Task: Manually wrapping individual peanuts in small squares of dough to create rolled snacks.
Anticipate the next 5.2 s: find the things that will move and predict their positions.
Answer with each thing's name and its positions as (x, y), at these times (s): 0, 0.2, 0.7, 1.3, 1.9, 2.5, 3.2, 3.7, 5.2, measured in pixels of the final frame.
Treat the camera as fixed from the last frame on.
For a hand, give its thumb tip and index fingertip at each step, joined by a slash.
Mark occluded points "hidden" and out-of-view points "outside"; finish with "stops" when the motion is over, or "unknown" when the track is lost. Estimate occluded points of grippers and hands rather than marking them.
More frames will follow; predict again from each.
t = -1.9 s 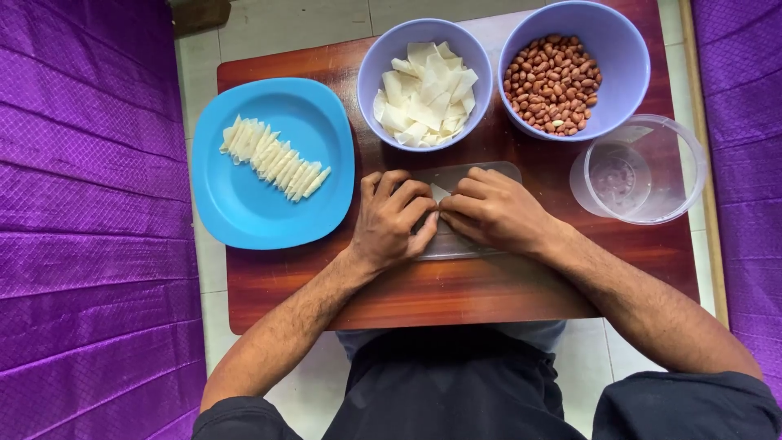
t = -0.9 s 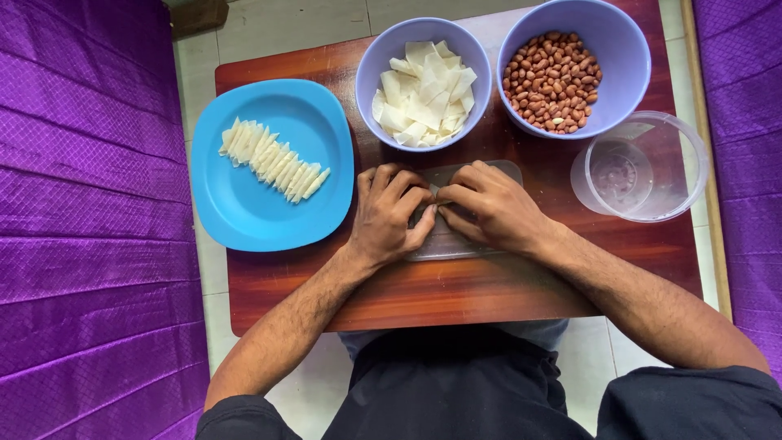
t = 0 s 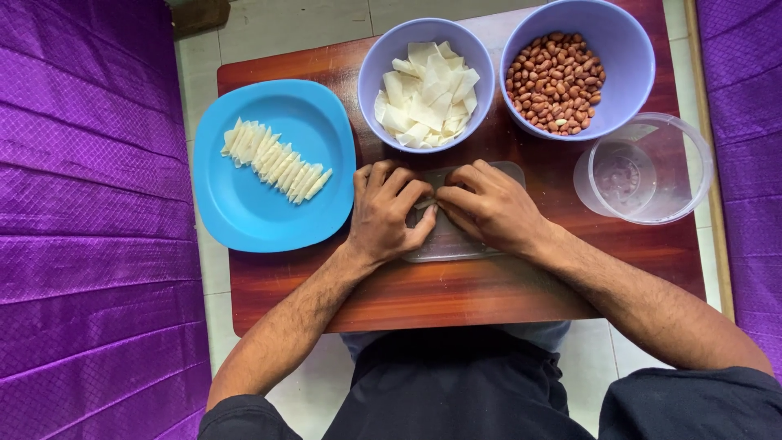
small rolled dough wrapper: (433, 203) (433, 201) (433, 201) (458, 192) (448, 181) (449, 176) (446, 178) (445, 178) (454, 183)
left hand: (434, 201)/(426, 196) (432, 197)/(424, 199) (434, 200)/(428, 198) (456, 191)/(459, 182) (454, 186)/(438, 155) (456, 190)/(441, 156) (460, 189)/(446, 160) (458, 185)/(444, 163) (451, 183)/(445, 172)
right hand: (446, 199)/(440, 195) (442, 200)/(438, 192) (443, 197)/(441, 194) (468, 183)/(472, 208) (462, 180)/(457, 177) (462, 176)/(460, 171) (462, 180)/(459, 178) (463, 178)/(461, 180) (464, 190)/(465, 174)

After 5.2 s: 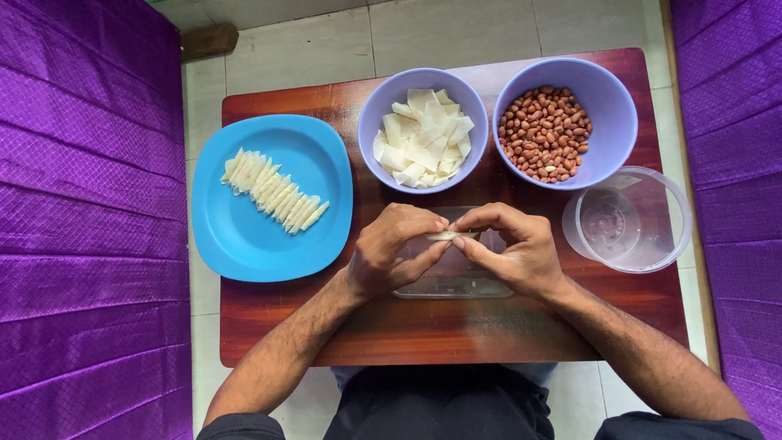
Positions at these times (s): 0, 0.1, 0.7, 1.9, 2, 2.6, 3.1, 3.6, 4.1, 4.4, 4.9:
small rolled dough wrapper: (450, 236) (451, 236) (448, 239) (447, 251) (445, 257) (383, 278) (311, 251) (315, 235) (305, 225) (303, 262) (303, 262)
left hand: (446, 237)/(441, 228) (446, 237)/(443, 230) (443, 238)/(440, 248) (440, 240)/(444, 245) (439, 244)/(442, 250) (318, 228)/(319, 227) (316, 217)/(315, 217) (313, 219)/(309, 214) (324, 218)/(313, 221) (324, 215)/(309, 217) (332, 170)/(322, 173)
right hand: (459, 242)/(460, 227) (458, 243)/(460, 228) (454, 244)/(453, 230) (456, 245)/(449, 238) (453, 248)/(445, 243) (411, 264)/(400, 260) (338, 231)/(337, 229) (332, 213)/(336, 213) (329, 211)/(341, 209) (353, 163)/(354, 156) (421, 175)/(389, 146)

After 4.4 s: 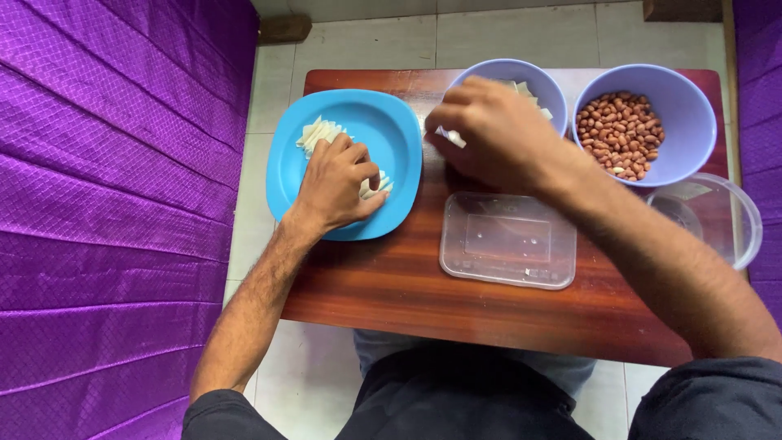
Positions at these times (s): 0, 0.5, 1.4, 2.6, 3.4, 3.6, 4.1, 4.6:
thin white dough square: hidden hidden hidden hidden hidden (475, 121) (477, 125) (501, 129)
left hand: (383, 189)/(370, 188) (410, 141)/(402, 141) (454, 120)/(465, 119) (458, 116)/(475, 104) (470, 136)/(469, 122) (487, 133)/(479, 118) (498, 113)/(489, 107) (507, 141)/(499, 115)
right hand: (433, 135)/(435, 129) (482, 166)/(456, 134) (520, 145)/(519, 133) (530, 128)/(505, 111) (523, 128)/(513, 105) (504, 160)/(496, 136) (509, 149)/(507, 131) (502, 144)/(513, 144)

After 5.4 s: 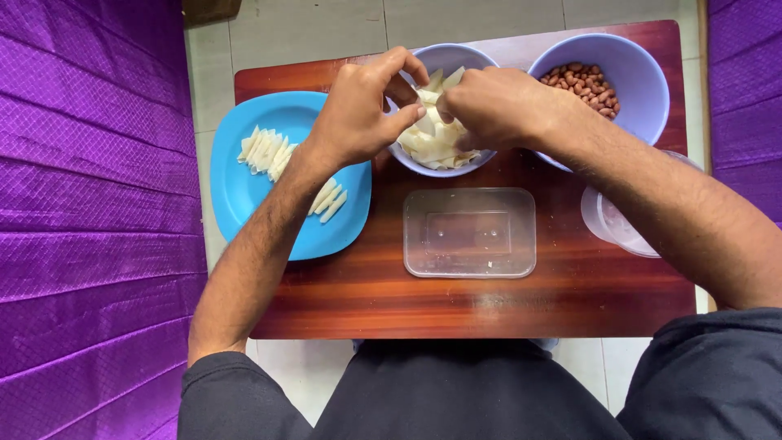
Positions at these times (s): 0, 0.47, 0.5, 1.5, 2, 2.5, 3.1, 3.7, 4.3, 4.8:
thin white dough square: (426, 115) (453, 103) (454, 101) (430, 95) (441, 99) (450, 126) (462, 183) (457, 189) (469, 204) (473, 198)
left hand: (414, 110)/(419, 86) (429, 120)/(426, 97) (434, 121)/(428, 97) (408, 111)/(402, 92) (395, 119)/(410, 91) (439, 140)/(438, 123) (454, 199)/(452, 185) (450, 202)/(444, 166) (474, 223)/(471, 185) (459, 212)/(459, 189)
right hand: (471, 146)/(460, 123) (471, 93)/(454, 91) (469, 92)/(455, 88) (450, 82)/(430, 75) (448, 110)/(441, 100) (468, 128)/(457, 116) (478, 214)/(466, 187) (466, 229)/(454, 194) (474, 207)/(470, 169) (479, 204)/(478, 158)

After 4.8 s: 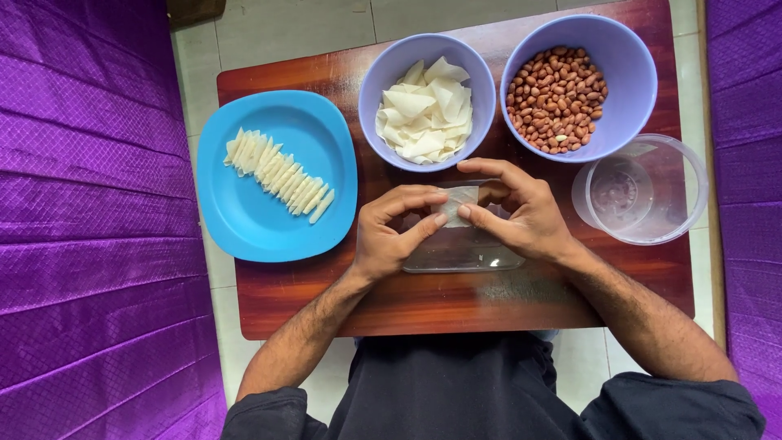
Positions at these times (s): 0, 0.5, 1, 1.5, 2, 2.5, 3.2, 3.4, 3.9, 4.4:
thin white dough square: (458, 205) (456, 208) (450, 222) (449, 221) (462, 230) (442, 216) (450, 205) (448, 200) (446, 206) (465, 219)
left hand: (444, 220)/(442, 197) (449, 226)/(438, 188) (442, 214)/(430, 182) (445, 218)/(434, 182) (459, 237)/(456, 215) (451, 229)/(441, 199) (437, 211)/(434, 191) (433, 210)/(429, 189) (427, 209)/(423, 184) (458, 246)/(451, 189)
right hand: (465, 211)/(461, 163) (474, 200)/(472, 163) (465, 206)/(458, 174) (459, 205)/(451, 176) (456, 197)/(445, 173) (454, 203)/(450, 207) (449, 208)/(451, 205) (458, 195)/(454, 207) (459, 191)/(467, 227) (462, 188)/(455, 191)

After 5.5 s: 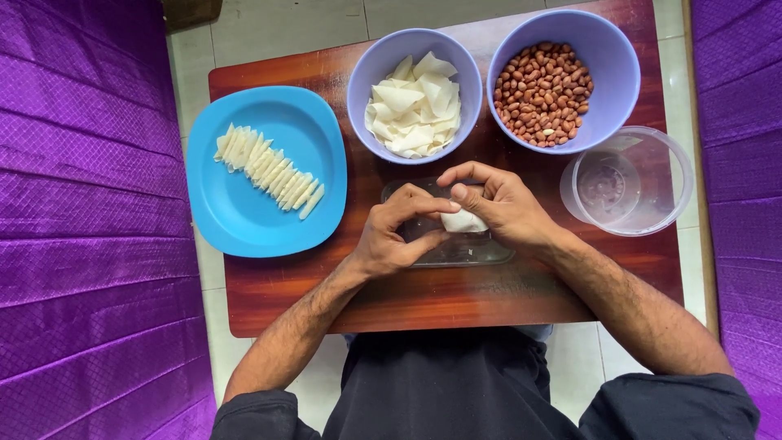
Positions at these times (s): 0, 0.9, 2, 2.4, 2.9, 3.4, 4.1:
thin white dough square: (463, 220) (464, 228) (442, 212) (443, 203) (454, 213) (443, 234) (449, 222)
left hand: (449, 236)/(452, 209) (441, 230)/(448, 208) (426, 203)/(423, 181) (425, 202)/(417, 173) (421, 204)/(404, 193) (429, 206)/(422, 201) (442, 229)/(452, 220)
right hand: (457, 187)/(446, 182) (469, 172)/(449, 177) (459, 216)/(447, 164) (459, 216)/(449, 161) (471, 208)/(446, 170) (473, 206)/(450, 164) (488, 229)/(471, 207)

